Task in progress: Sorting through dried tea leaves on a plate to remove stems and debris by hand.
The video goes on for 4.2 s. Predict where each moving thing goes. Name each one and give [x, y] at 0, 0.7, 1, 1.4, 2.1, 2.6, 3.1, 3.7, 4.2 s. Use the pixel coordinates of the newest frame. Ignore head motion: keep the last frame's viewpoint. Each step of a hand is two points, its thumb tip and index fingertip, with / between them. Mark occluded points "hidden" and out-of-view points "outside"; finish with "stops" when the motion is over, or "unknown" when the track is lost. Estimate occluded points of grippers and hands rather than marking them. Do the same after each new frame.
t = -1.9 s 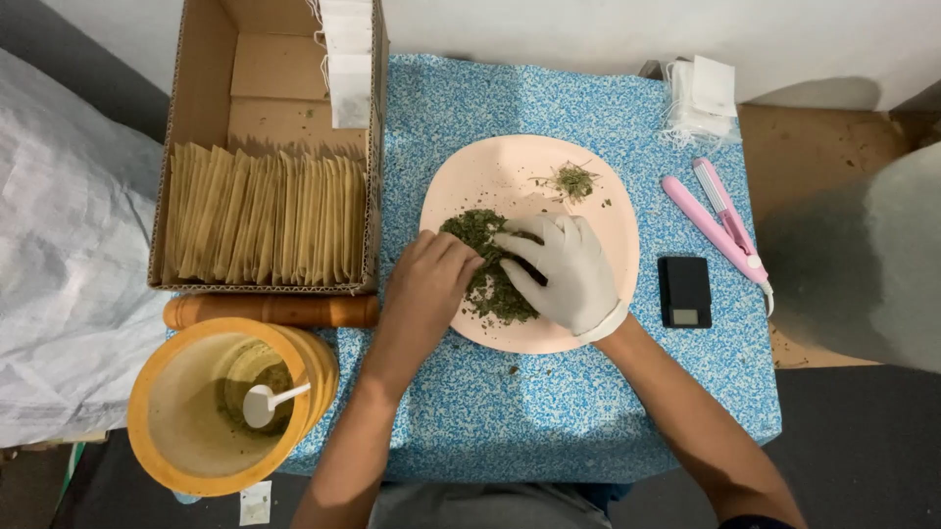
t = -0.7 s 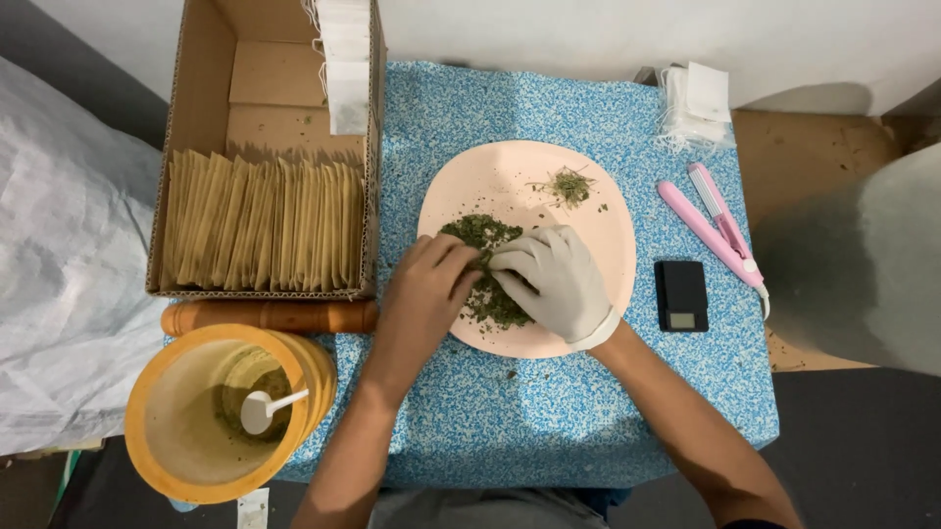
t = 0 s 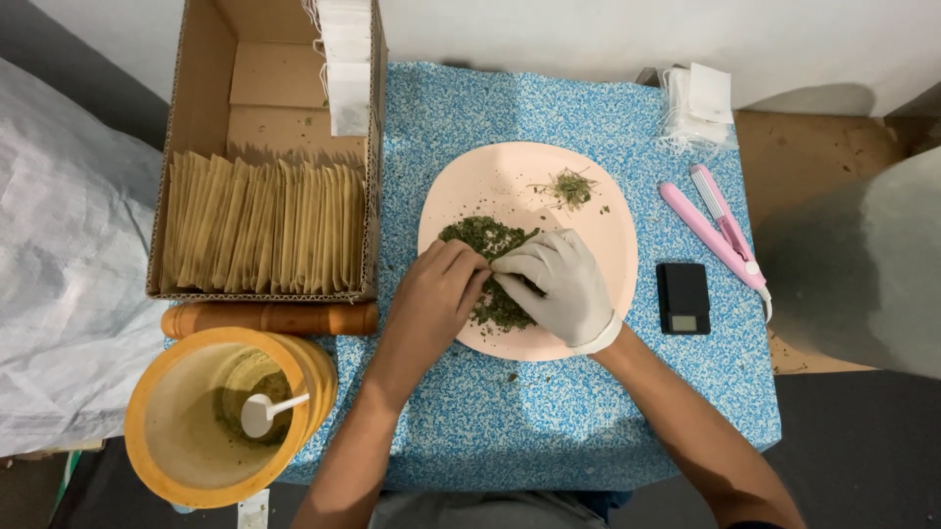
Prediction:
left hand: [488, 273]/[488, 276] [489, 265]/[492, 267] [491, 269]/[494, 270] [503, 279]/[508, 277] [483, 260]/[481, 269] [483, 255]/[481, 265] [488, 263]/[485, 267] [502, 273]/[502, 274] [507, 275]/[506, 273]
right hand: [496, 271]/[495, 268] [503, 264]/[498, 248] [504, 268]/[498, 245] [503, 271]/[503, 252] [524, 252]/[516, 244] [548, 259]/[541, 258] [539, 276]/[536, 275] [520, 271]/[515, 262] [514, 277]/[515, 267]

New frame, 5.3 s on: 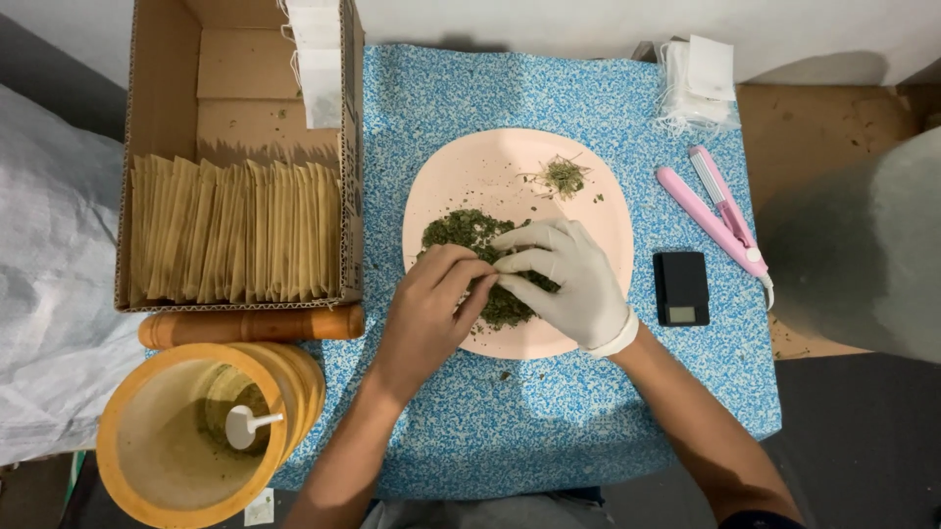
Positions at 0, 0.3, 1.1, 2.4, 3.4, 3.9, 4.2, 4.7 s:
left hand: [494, 277]/[496, 275] [488, 270]/[490, 259] [479, 274]/[478, 267] [501, 287]/[503, 288] [501, 284]/[505, 286] [504, 292]/[506, 293] [503, 293]/[505, 298] [494, 286]/[495, 291]
right hand: [499, 270]/[496, 269] [509, 247]/[506, 246] [535, 237]/[529, 233] [511, 289]/[513, 284] [512, 275]/[509, 264] [511, 286]/[496, 234] [509, 285]/[492, 233] [515, 292]/[510, 253]

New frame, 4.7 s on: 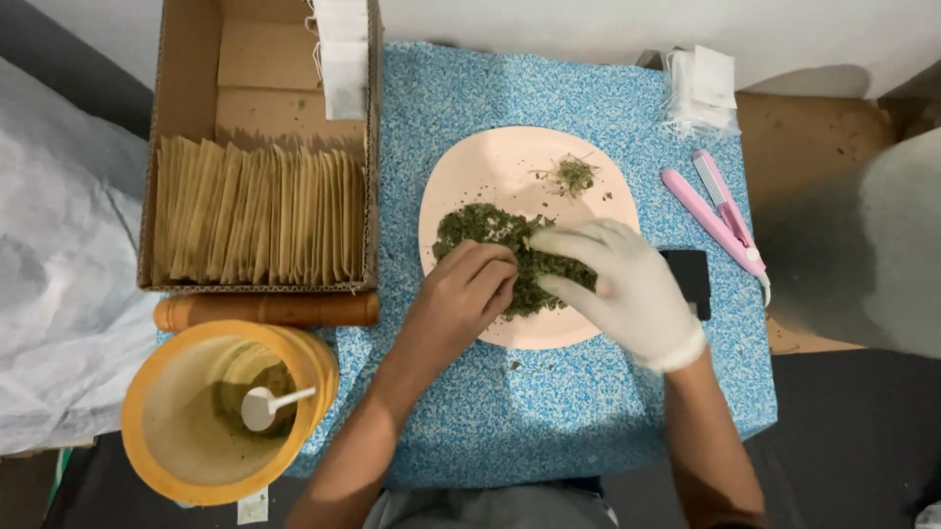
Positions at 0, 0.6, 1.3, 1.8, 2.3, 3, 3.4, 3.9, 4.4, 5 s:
dried green tea leaves: [518, 262] [516, 261] [502, 277] [502, 277] [502, 277] [502, 277] [502, 277] [502, 277] [502, 277] [496, 259]
left hand: [514, 273]/[517, 277] [514, 264]/[511, 256] [771, 505]/[806, 435] [716, 230]/[756, 208] [714, 459]/[689, 375] [724, 506]/[721, 516] [638, 481]/[622, 492] [555, 382]/[556, 412] [508, 284]/[520, 282] [469, 244]/[492, 232]
right hand: [536, 279]/[532, 241] [511, 255]/[509, 250] [445, 176]/[463, 198] [487, 181]/[485, 193] [427, 241]/[429, 244] [487, 201]/[499, 193] [612, 329]/[603, 311] [665, 356]/[767, 365] [619, 277]/[657, 240] [489, 258]/[489, 244]

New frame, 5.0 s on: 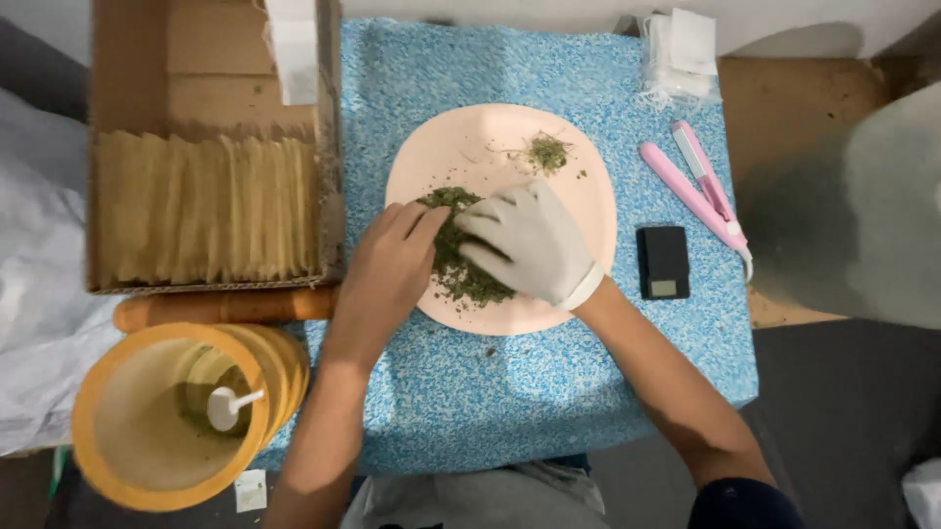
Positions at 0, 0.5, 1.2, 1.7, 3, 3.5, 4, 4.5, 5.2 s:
dried green tea leaves: [460, 245] [452, 243] [452, 243] [455, 242] [484, 241] stops
left hand: [429, 232]/[452, 219] [421, 234]/[435, 230] [439, 251]/[443, 251] [446, 253]/[447, 258] [457, 256]/[447, 260] [414, 239]/[419, 232] [436, 240]/[432, 229] stops
right hand: [455, 244]/[456, 229] [465, 247]/[463, 245] [465, 245]/[468, 245] [469, 245]/[467, 243] [554, 148]/[558, 142] [501, 199]/[494, 195] [565, 147]/[572, 155] [554, 173]/[565, 186] [532, 176]/[540, 174]

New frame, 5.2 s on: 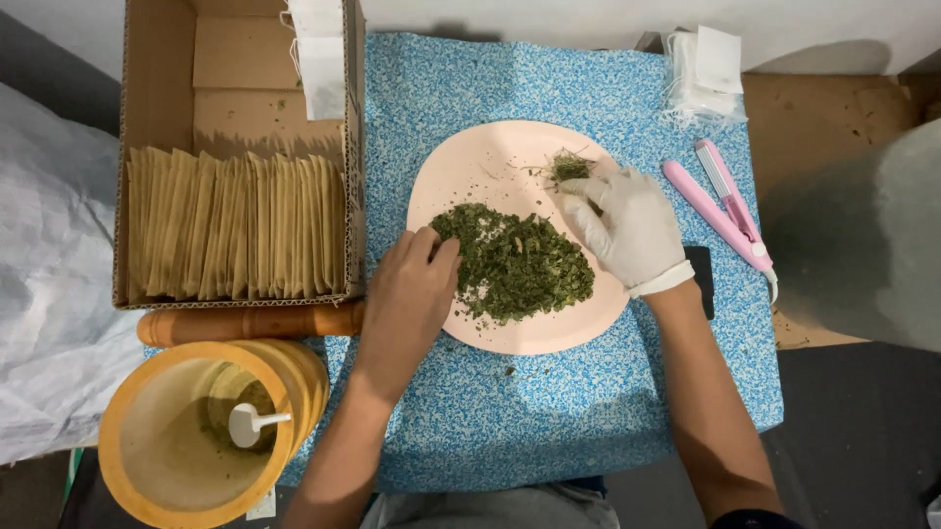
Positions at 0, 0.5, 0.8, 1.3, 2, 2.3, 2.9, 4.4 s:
dried green tea leaves: [512, 262] [496, 264] [495, 264] [492, 265] [494, 264] [497, 265] [496, 265] [473, 267]
left hand: [458, 261]/[455, 256] [465, 272]/[456, 275] [467, 274]/[480, 259] [479, 286]/[478, 276] [472, 275]/[473, 270] [491, 277]/[491, 267] [481, 262]/[476, 267] [450, 241]/[455, 245]
right hand: [560, 201]/[567, 197] [506, 265]/[505, 236] [517, 261]/[504, 255] [503, 266]/[495, 261] [506, 262]/[502, 252] [500, 264]/[498, 255] [511, 259]/[505, 254] [468, 263]/[472, 255]

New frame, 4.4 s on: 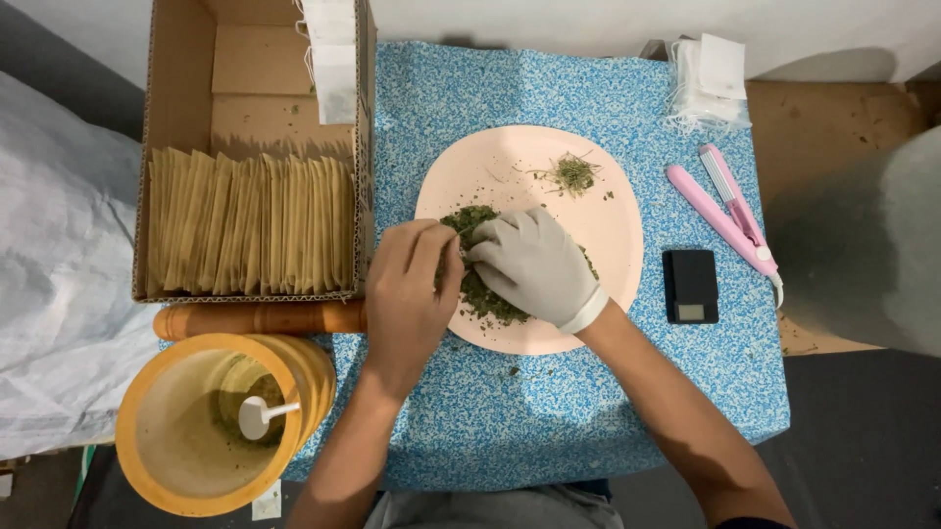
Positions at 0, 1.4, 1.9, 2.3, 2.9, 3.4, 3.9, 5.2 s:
dried green tea leaves: [476, 264] [498, 263] [498, 264] [496, 265] [500, 264] [514, 265] [514, 265] [482, 265]
left hand: [453, 238]/[457, 242] [493, 260]/[497, 259] [486, 254]/[491, 258] [482, 251]/[492, 258] [484, 261]/[492, 265] [484, 254]/[483, 239] [462, 252]/[466, 249] [480, 265]/[477, 266]
right hand: [472, 262]/[476, 255] [492, 259]/[491, 257] [493, 264]/[490, 251] [498, 251]/[495, 244] [491, 244]/[483, 237] [533, 197]/[540, 210] [598, 170]/[592, 159] [485, 257]/[483, 254]

